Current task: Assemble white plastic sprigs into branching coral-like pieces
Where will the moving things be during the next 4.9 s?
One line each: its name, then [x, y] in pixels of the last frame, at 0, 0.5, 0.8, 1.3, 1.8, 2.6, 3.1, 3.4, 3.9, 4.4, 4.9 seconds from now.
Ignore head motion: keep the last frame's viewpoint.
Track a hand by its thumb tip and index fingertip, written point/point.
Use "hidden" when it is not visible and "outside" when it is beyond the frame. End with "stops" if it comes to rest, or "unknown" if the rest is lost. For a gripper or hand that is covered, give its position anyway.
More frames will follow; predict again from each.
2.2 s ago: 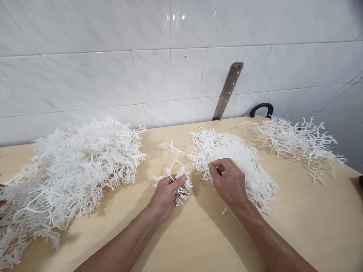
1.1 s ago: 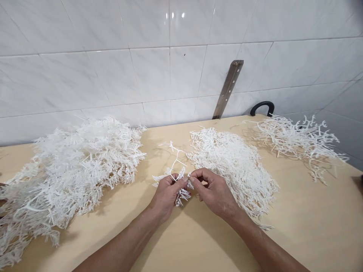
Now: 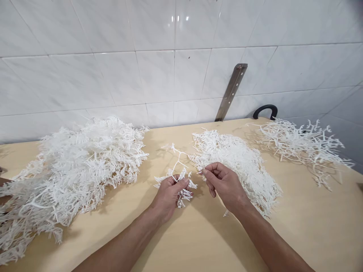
right hand: [204, 170]/[206, 175] [200, 175]/[197, 174] [194, 181]/[190, 185] [197, 182]/[194, 186] [205, 174]/[204, 178] [192, 184]/[190, 188] [194, 185]/[193, 191] [194, 185]/[194, 191] [195, 188]/[195, 194] [199, 179]/[200, 186] [192, 182]/[195, 194]

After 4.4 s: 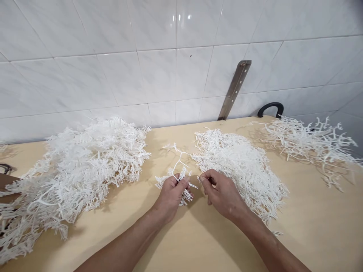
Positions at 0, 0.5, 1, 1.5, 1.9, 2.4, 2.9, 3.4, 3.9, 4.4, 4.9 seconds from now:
white plastic branch with sprigs: [179, 176] [179, 176] [179, 177] [179, 176] [181, 176] [184, 178] [186, 177] [186, 175] [184, 173] [182, 171] [182, 169]
left hand: [193, 176]/[188, 187] [193, 176]/[190, 185] [193, 176]/[190, 184] [196, 179]/[189, 185] [200, 185]/[192, 191] [204, 192]/[198, 193] [195, 182]/[194, 187] [194, 180]/[186, 185] [191, 189]/[194, 180] [186, 181]/[189, 178] [184, 180]/[191, 178]
right hand: [201, 178]/[202, 185] [194, 181]/[197, 193] [193, 185]/[194, 192] [221, 166]/[221, 168] [218, 168]/[215, 165] [202, 184]/[193, 176] [201, 178]/[199, 179] [201, 174]/[201, 178] [196, 177]/[196, 181] [192, 178]/[192, 180] [196, 176]/[194, 172]

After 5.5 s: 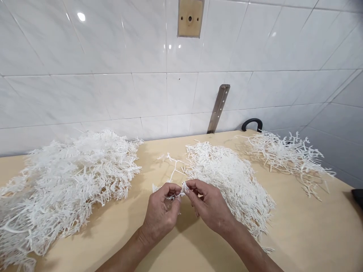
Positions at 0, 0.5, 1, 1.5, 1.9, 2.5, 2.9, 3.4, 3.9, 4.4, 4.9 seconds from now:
left hand: [182, 198]/[182, 193] [175, 200]/[181, 194] [178, 192]/[178, 207] [179, 192]/[180, 195] [182, 196]/[184, 202] [186, 201]/[187, 210] [186, 200]/[185, 207] [186, 201]/[185, 210] [184, 200]/[184, 209] [183, 200]/[184, 207] [183, 202]/[182, 210]
right hand: [186, 192]/[184, 192] [188, 191]/[184, 193] [195, 190]/[187, 191] [194, 188]/[190, 185] [192, 185]/[186, 186] [188, 194]/[184, 195] [190, 193]/[187, 191] [189, 196]/[189, 204] [187, 197]/[190, 202] stops

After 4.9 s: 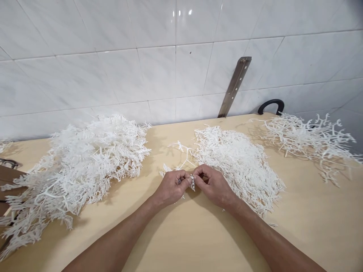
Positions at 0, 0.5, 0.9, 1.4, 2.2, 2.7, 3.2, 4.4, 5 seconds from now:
right hand: [196, 177]/[195, 180] [209, 164]/[211, 166] [196, 177]/[193, 179] [196, 181]/[196, 185] [213, 167]/[213, 169] [202, 176]/[196, 175] [197, 182]/[193, 182] [200, 187]/[200, 190] [199, 177]/[196, 180]

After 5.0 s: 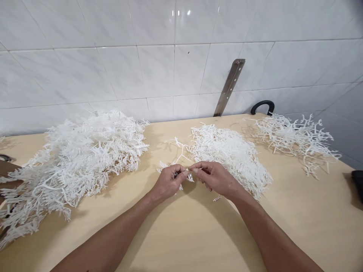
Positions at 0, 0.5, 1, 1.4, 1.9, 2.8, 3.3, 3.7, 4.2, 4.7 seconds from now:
right hand: [194, 170]/[192, 173] [190, 177]/[193, 182] [188, 176]/[191, 182] [192, 177]/[191, 180] [192, 178]/[193, 181] [202, 166]/[200, 168] [188, 172]/[188, 179] [188, 175]/[190, 182] [187, 177]/[191, 184] [186, 177]/[191, 185]

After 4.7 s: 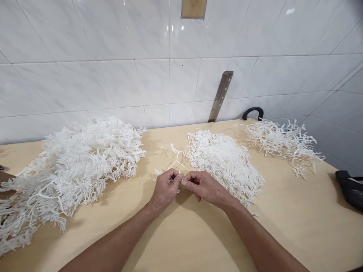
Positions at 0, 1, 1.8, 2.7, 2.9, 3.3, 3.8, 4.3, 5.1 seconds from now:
left hand: [183, 174]/[179, 183] [184, 172]/[180, 183] [184, 175]/[179, 184] [181, 169]/[175, 180] [181, 169]/[176, 179] [183, 171]/[177, 181] [183, 171]/[177, 181] [180, 167]/[179, 176] [180, 170]/[179, 167]
right hand: [183, 182]/[188, 190] [185, 177]/[187, 182] [187, 182]/[188, 189] [201, 168]/[200, 167] [194, 171]/[189, 167] [187, 176]/[183, 176] [184, 177]/[186, 182] [189, 177]/[191, 181] [181, 180]/[182, 184]

